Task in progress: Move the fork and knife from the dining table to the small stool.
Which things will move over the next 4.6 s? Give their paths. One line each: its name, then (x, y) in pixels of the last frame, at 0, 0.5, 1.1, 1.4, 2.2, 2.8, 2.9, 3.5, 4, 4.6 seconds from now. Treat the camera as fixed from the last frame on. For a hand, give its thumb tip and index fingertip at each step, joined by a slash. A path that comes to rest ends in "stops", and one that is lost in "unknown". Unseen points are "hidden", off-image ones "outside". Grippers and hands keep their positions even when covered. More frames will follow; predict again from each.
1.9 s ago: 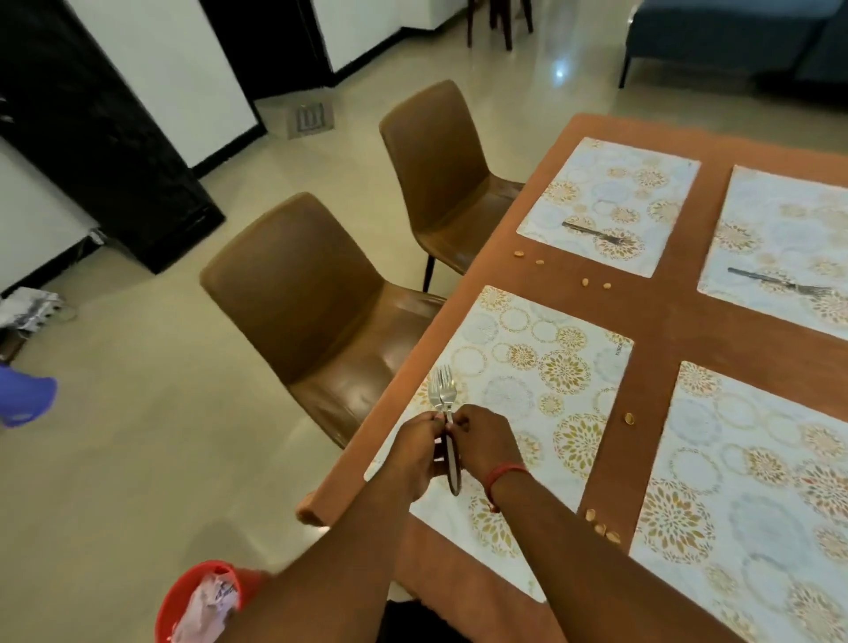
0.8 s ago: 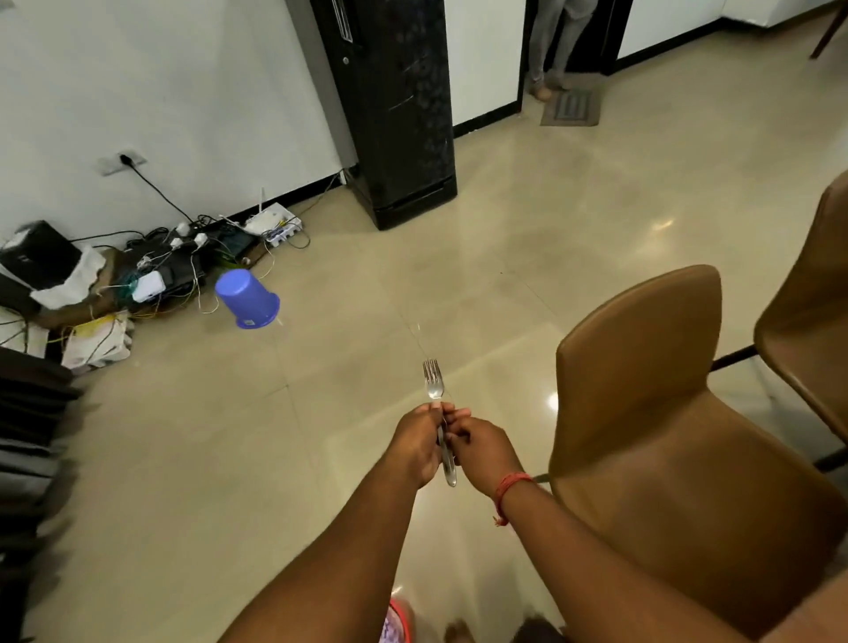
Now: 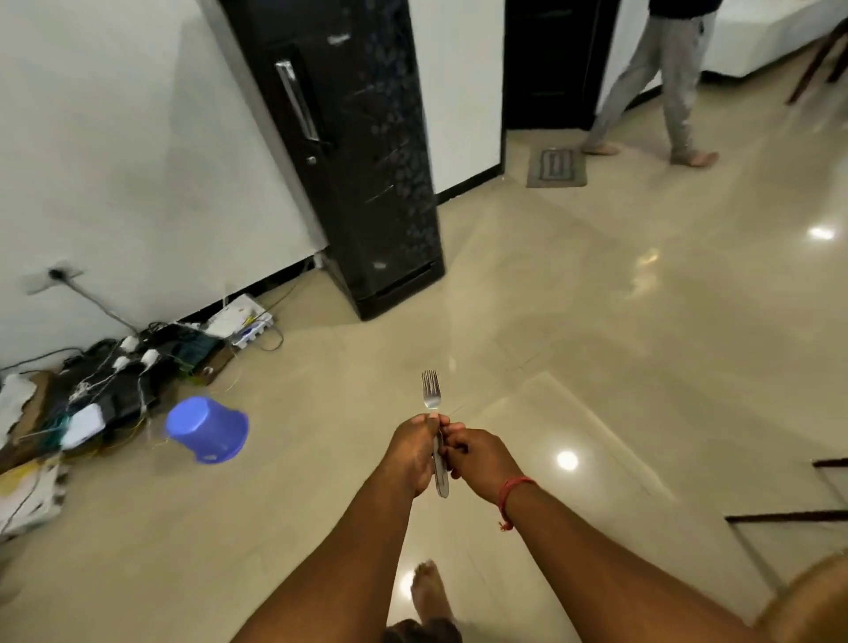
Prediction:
bunch of steel forks and knife: (436, 432) (551, 302) (779, 199) outside outside outside outside outside outside hidden
left hand: (434, 424)/(449, 424) (555, 293)/(565, 299) (782, 193)/(794, 200) outside outside outside outside outside outside unknown
right hand: (451, 450)/(442, 460) (558, 316)/(551, 322) (782, 212)/(776, 216) outside outside outside outside outside outside outside

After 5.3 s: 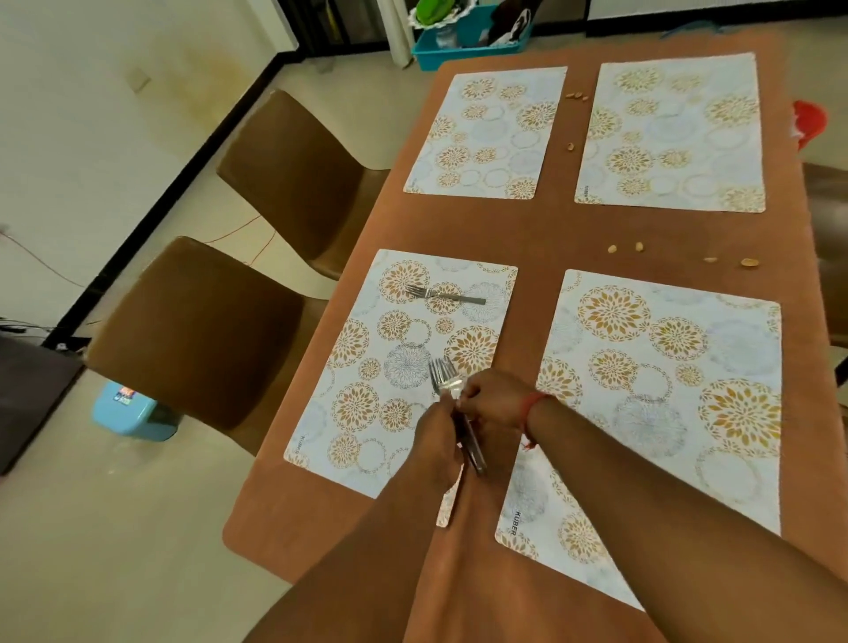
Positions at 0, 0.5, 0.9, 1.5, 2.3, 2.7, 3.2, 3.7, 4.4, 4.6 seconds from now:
bunch of steel forks and knife: (447, 418) (335, 390) (305, 380) (313, 401) (145, 489) outside outside outside (88, 158) (128, 119)
steel fork: (447, 296) (444, 297) (434, 315) (344, 402) hidden hidden hidden hidden hidden hidden
left hand: (449, 396)/(471, 405) (348, 384)/(353, 394) (321, 378)/(330, 378) (328, 387)/(346, 390) (167, 472)/(190, 468) outside outside outside (105, 161)/(114, 161) (144, 124)/(152, 124)
right hand: (461, 405)/(464, 417) (425, 314)/(433, 301) (421, 326)/(430, 326) (334, 390)/(329, 397) (165, 480)/(168, 481) outside outside outside (100, 163)/(97, 160) (139, 124)/(140, 125)

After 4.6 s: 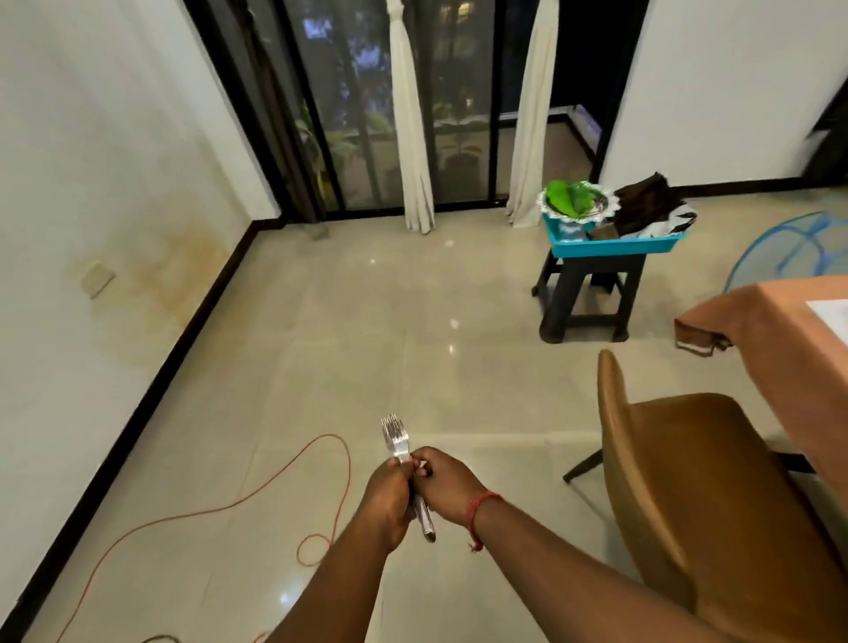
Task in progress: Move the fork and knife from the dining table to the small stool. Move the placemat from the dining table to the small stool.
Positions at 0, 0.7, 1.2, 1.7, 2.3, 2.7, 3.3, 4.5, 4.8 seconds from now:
bunch of steel forks and knife: (409, 476) (499, 225) (556, 167) (593, 147) (602, 185) (600, 178) (599, 173) hidden hidden
left hand: (413, 465)/(428, 462) (502, 233)/(508, 232) (553, 176)/(560, 174) (589, 159)/(592, 157) (582, 170)/(583, 172) (582, 169)/(584, 170) (587, 171)/(587, 172) outside outside
right hand: (416, 474)/(404, 469) (502, 244)/(500, 244) (559, 187)/(558, 187) (594, 174)/(594, 172) (599, 211)/(597, 211) (602, 201)/(601, 207) (608, 197)/(607, 203) outside outside

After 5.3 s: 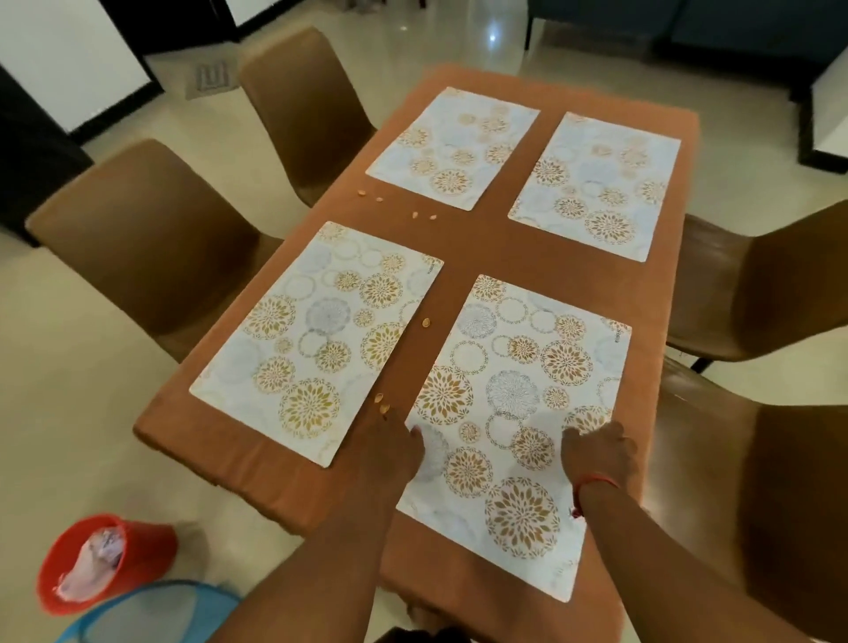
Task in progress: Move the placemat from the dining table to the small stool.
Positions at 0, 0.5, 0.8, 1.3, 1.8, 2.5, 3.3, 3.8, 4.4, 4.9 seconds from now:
white floral placemat: (514, 418) (518, 426) (512, 398) (347, 310) (308, 329) (297, 310) (102, 202) outside outside (22, 48)
left hand: (416, 426)/(391, 404) (422, 415)/(406, 409) (410, 378)/(407, 377) (251, 303)/(258, 299) (231, 324)/(236, 315) (207, 303)/(217, 302) (25, 217)/(35, 215) outside outside outside
right hand: (575, 435)/(609, 439) (611, 441)/(611, 443) (601, 411)/(591, 417) (422, 335)/(426, 328) (371, 350)/(391, 350) (365, 324)/(386, 321) (158, 202)/(166, 194) (48, 155)/(46, 147) outside (75, 46)/(74, 42)

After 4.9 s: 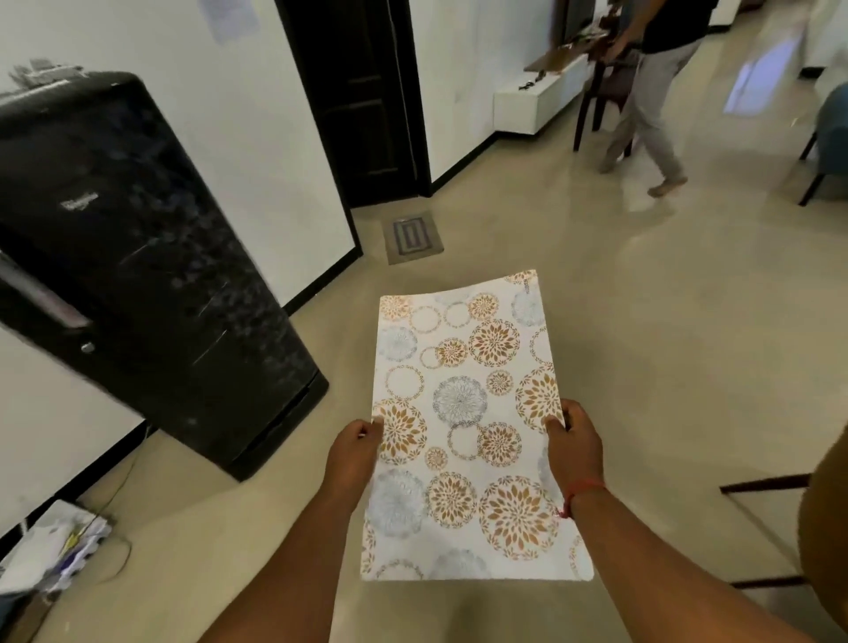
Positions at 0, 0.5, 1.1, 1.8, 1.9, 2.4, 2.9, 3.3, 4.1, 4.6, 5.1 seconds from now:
white floral placemat: (464, 424) (566, 269) (752, 203) outside outside outside outside outside outside outside outside
left hand: (382, 415)/(383, 439) (510, 258)/(505, 265) (695, 184)/(700, 185) outside outside outside outside outside outside outside unknown
right hand: (552, 416)/(543, 404) (640, 277)/(637, 268) (828, 218)/(825, 211) outside outside outside outside outside outside outside outside

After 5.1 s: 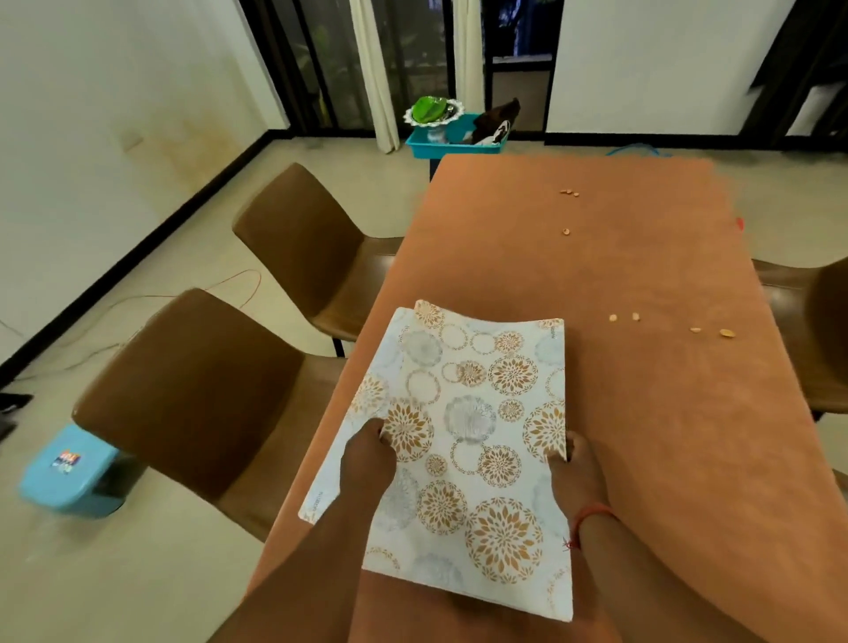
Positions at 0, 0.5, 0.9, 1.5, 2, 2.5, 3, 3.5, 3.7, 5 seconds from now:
white floral placemat: (470, 447) (427, 442) (419, 446) (319, 494) (55, 532) outside outside outside (20, 282) (303, 120)
left hand: (379, 432)/(385, 427) (346, 432)/(347, 423) (336, 436)/(342, 418) (208, 517)/(216, 519) outside outside outside outside outside (286, 113)/(278, 110)
right hand: (549, 448)/(554, 433) (501, 459)/(514, 442) (496, 465)/(518, 438) (406, 488)/(416, 461) (148, 479)/(144, 464) outside outside (7, 297)/(13, 289) (75, 272)/(84, 264) (328, 123)/(334, 119)

